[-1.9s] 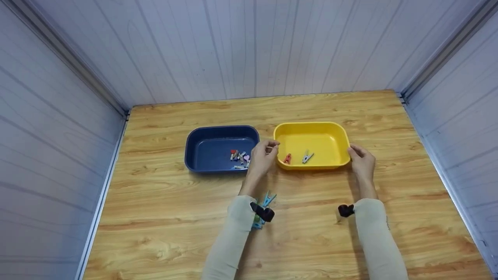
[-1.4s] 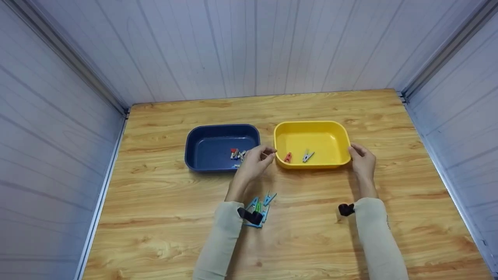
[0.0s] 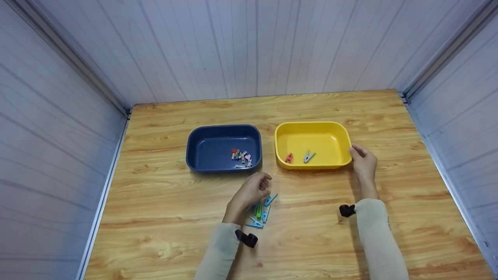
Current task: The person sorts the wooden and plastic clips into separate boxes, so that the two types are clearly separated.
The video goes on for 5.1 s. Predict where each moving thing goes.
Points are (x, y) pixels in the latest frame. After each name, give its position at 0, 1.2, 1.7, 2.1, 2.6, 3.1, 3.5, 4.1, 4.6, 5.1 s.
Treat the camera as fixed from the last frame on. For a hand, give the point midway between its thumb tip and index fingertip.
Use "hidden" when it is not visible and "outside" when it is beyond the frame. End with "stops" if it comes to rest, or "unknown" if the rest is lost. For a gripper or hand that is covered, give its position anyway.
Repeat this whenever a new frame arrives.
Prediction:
light blue plastic clip: (270, 200) (270, 200) (273, 197) (275, 192) (277, 182) (278, 176) (282, 169) (286, 160) (287, 154) (288, 151)
left hand: (267, 184) (272, 191) (272, 190) (273, 187) (273, 176) (276, 169) (279, 163) (282, 153) (283, 148) (284, 145)

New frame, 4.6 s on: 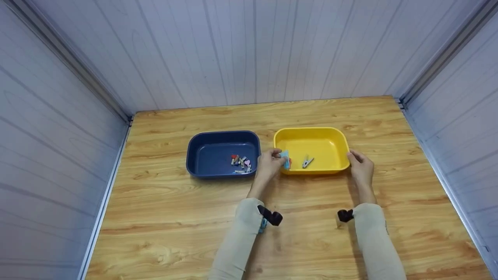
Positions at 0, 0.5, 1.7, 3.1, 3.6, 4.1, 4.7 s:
light blue plastic clip: (286, 159) (286, 156) (299, 163) stops
left hand: (281, 153) (282, 150) (283, 150) (266, 173) (260, 184) (256, 197) (256, 198)

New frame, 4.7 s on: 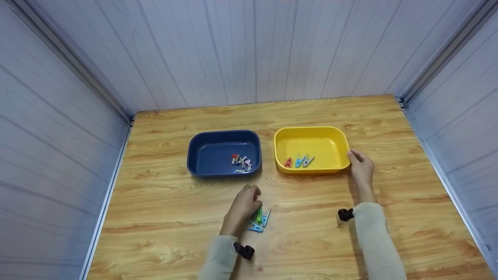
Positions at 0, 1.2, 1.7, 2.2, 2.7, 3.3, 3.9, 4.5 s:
light blue plastic clip: hidden (260, 201) (265, 189) (273, 179) (279, 167) (282, 158) (284, 154) (285, 151)
left hand: (257, 197) (260, 187) (264, 177) (272, 167) (277, 156) (279, 147) (278, 145) (279, 143)

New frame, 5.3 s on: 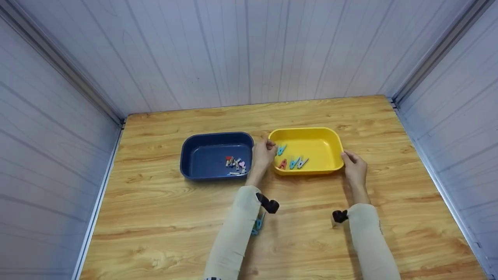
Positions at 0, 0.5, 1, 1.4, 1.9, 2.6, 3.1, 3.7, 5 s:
left hand: (273, 145) (275, 149) (274, 154) (269, 160) (267, 172) (257, 187) (253, 200) (255, 209) (251, 216)

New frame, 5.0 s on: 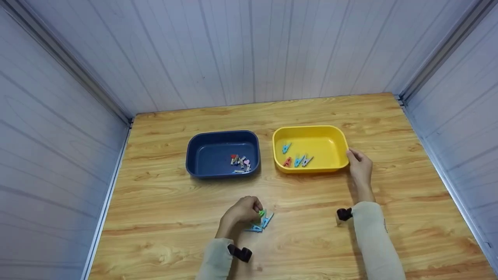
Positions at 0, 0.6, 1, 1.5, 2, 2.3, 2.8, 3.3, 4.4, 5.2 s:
green plastic clip: (261, 214) (261, 209) (260, 203) (263, 191) (268, 175) (274, 168) (278, 157) (281, 152) (284, 149) (282, 156)
left hand: (256, 213) (256, 207) (256, 199) (259, 187) (264, 171) (269, 164) (273, 152) (276, 148) stops

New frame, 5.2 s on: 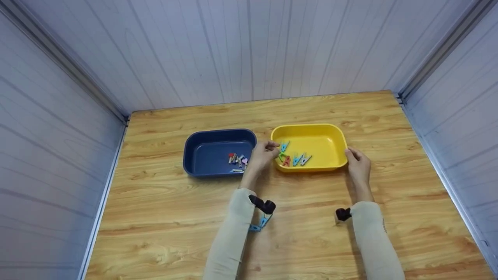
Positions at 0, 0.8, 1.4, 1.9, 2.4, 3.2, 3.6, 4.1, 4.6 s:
light blue plastic clip: (265, 220) (265, 220) (265, 220) (265, 220) (265, 220) (265, 220) (265, 220) (269, 216) (269, 206)
left hand: (276, 147) (266, 158) (266, 168) (267, 181) (266, 194) (267, 208) (268, 212) (268, 214) (268, 201)

